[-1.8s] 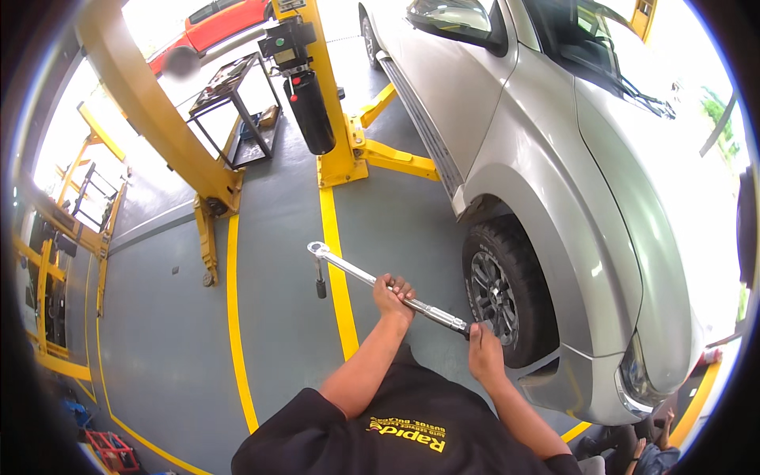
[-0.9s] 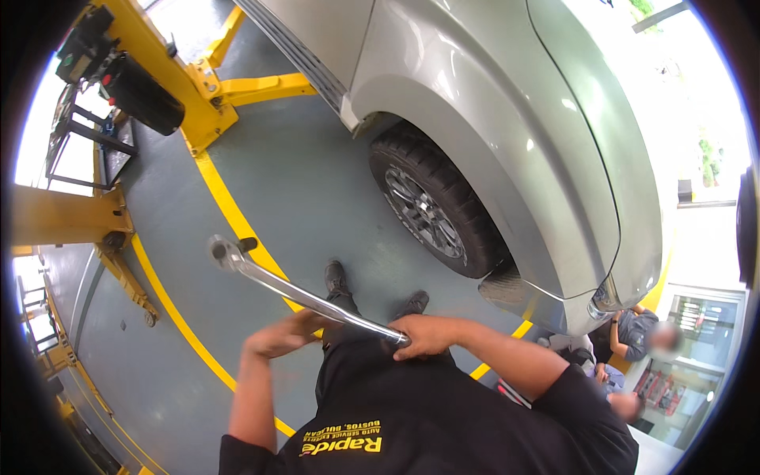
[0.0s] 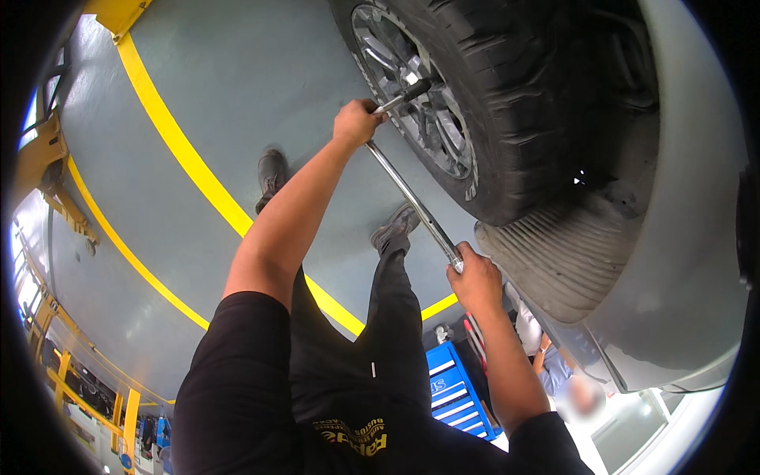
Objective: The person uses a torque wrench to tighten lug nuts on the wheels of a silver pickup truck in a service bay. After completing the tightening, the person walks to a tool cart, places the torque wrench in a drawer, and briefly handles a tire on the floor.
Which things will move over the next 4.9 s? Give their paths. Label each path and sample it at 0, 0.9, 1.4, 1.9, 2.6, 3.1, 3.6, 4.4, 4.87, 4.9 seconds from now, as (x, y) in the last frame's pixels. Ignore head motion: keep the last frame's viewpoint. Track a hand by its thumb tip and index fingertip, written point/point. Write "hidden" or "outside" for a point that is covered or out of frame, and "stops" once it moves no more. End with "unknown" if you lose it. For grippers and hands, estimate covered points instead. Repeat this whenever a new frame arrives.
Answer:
chrome torque wrench with socket: (411, 197) (395, 185) (394, 213) (409, 205) (404, 205) (407, 205) (404, 198) (398, 183) (391, 178) (390, 178)
left hand: (385, 116)/(374, 113) (388, 97)/(376, 104) (386, 120)/(376, 133) (405, 128)/(388, 133) (398, 125)/(387, 139) (400, 132)/(388, 132) (396, 118)/(386, 129) (385, 109)/(376, 111) stops
right hand: (450, 267)/(461, 256) (423, 247)/(431, 245) (426, 281)/(438, 276) (441, 268)/(451, 270) (433, 266)/(442, 264) (434, 267)/(447, 266) (430, 254)/(439, 255) (423, 238)/(438, 238) (414, 232)/(423, 234) (414, 232)/(422, 234)

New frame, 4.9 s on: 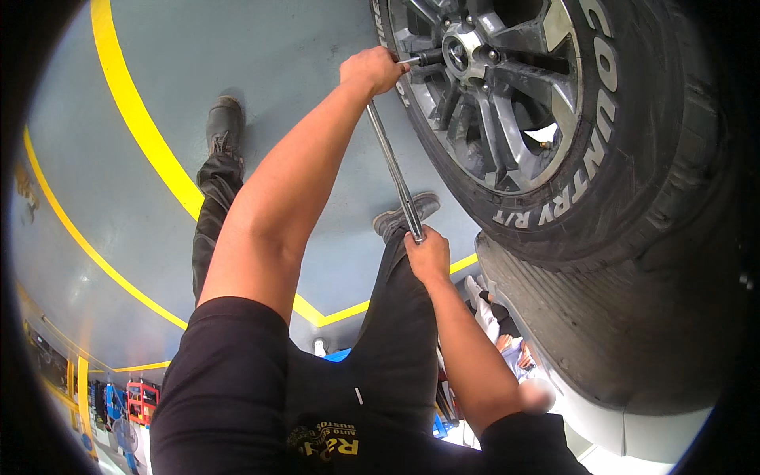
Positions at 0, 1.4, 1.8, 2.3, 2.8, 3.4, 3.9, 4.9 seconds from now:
chrome torque wrench with socket: (391, 160) (381, 170) (399, 153) (376, 130) (379, 163) (414, 168) (403, 163) (428, 205)
left hand: (411, 69)/(394, 67) (388, 58)/(370, 72) (405, 42)/(388, 35) (401, 34)/(385, 36) (388, 42)/(372, 48) (421, 40)/(401, 25) (430, 44)/(407, 38) (436, 74)/(407, 71)
right hand: (407, 234)/(416, 238) (413, 255)/(427, 252) (424, 242)/(438, 240) (397, 207)/(405, 208) (411, 249)/(425, 248) (441, 271)/(457, 271) (420, 248)/(431, 248) (451, 288)/(462, 285)

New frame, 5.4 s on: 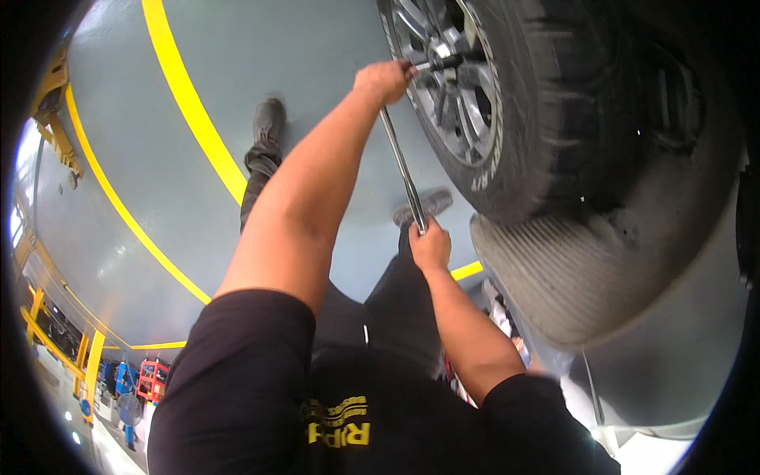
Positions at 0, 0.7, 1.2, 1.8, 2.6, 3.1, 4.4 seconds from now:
chrome torque wrench with socket: (400, 160) (410, 199) (409, 186) (405, 183) (412, 193) (397, 175) (130, 273)
left hand: (418, 72)/(408, 70) (419, 112)/(409, 115) (427, 108)/(414, 105) (425, 108)/(414, 104) (419, 111)/(410, 105) (413, 94)/(405, 96) (115, 270)/(125, 266)
right hand: (414, 227)/(422, 228) (423, 270)/(435, 277) (421, 249)/(430, 251) (420, 249)/(428, 255) (422, 257)/(434, 264) (411, 239)/(420, 242) (121, 280)/(133, 238)

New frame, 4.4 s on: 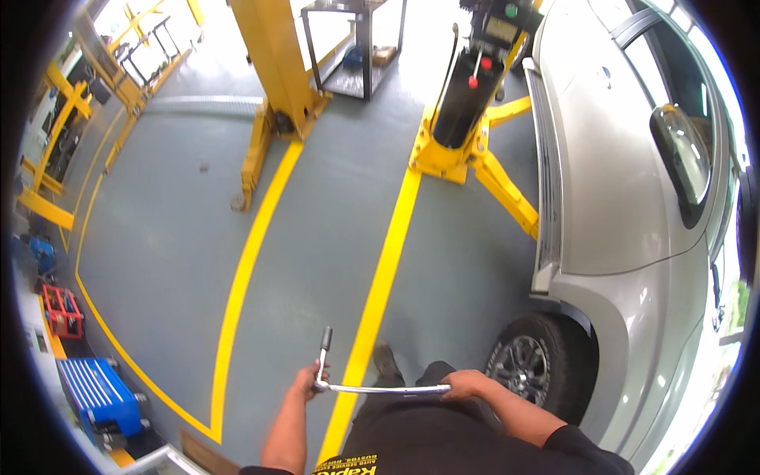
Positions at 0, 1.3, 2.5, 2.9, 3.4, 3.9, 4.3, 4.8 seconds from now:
chrome torque wrench with socket: (385, 389) (406, 37) (503, 32) (513, 37) stops
left hand: (319, 360)/(330, 367) (393, 76)/(392, 78) (497, 31)/(494, 34) (516, 42)/(514, 45) stops
right hand: (443, 401)/(445, 390) outside (510, 29)/(514, 34) (517, 32)/(520, 34) (515, 45)/(517, 47) (511, 47)/(514, 49) (512, 47)/(514, 48) (511, 35)/(514, 36)

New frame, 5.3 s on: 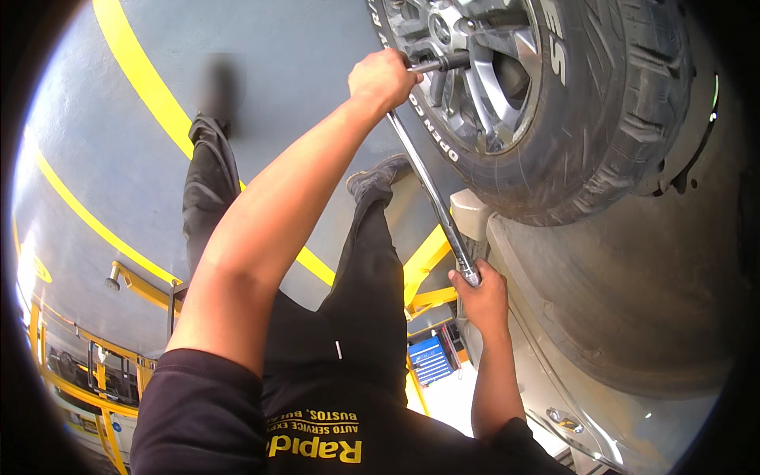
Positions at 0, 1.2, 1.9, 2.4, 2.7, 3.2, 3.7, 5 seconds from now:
chrome torque wrench with socket: (425, 180) (389, 191) (400, 161) (406, 163) (392, 173) (401, 143) (385, 130) (383, 111)
left hand: (420, 77)/(403, 76) (395, 80)/(384, 89) (409, 67)/(391, 74) (415, 78)/(403, 78) (393, 74)/(386, 79) (401, 50)/(385, 52) (399, 42)/(382, 49) (384, 18)/(373, 18)
right hand: (451, 275)/(466, 281) (411, 275)/(425, 277) (423, 237)/(432, 241) (423, 234)/(435, 238) (413, 254)/(426, 257) (421, 217)/(436, 225) (407, 203)/(416, 209) (406, 187)/(421, 193)

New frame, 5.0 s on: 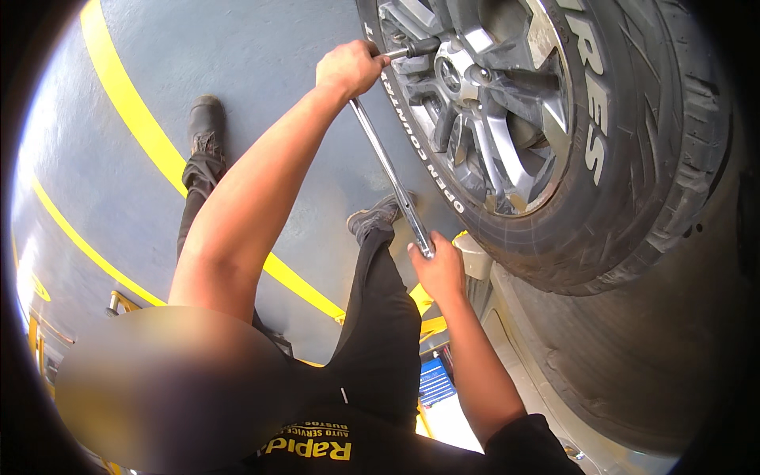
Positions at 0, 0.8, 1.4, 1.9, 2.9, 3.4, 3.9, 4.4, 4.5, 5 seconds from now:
chrome torque wrench with socket: (387, 166) (377, 155) (386, 194) (395, 168) (390, 230) (401, 202) (412, 195) (406, 247) (423, 245) (417, 231)
left hand: (388, 60)/(375, 58) (393, 58)/(375, 55) (386, 63)/(370, 56) (412, 62)/(395, 53) (398, 96)/(382, 103) (429, 93)/(406, 92) (430, 83)/(408, 79) (415, 127)/(398, 122) (430, 130)/(413, 124) (439, 130)/(412, 121)
right hand: (412, 245)/(427, 249) (394, 225)/(402, 224) (414, 286)/(429, 290) (411, 240)/(420, 243) (415, 315)/(430, 314) (416, 271)/(427, 274) (424, 270)/(435, 273) (425, 324)/(439, 329) (442, 323)/(455, 330) (437, 308)/(445, 312)

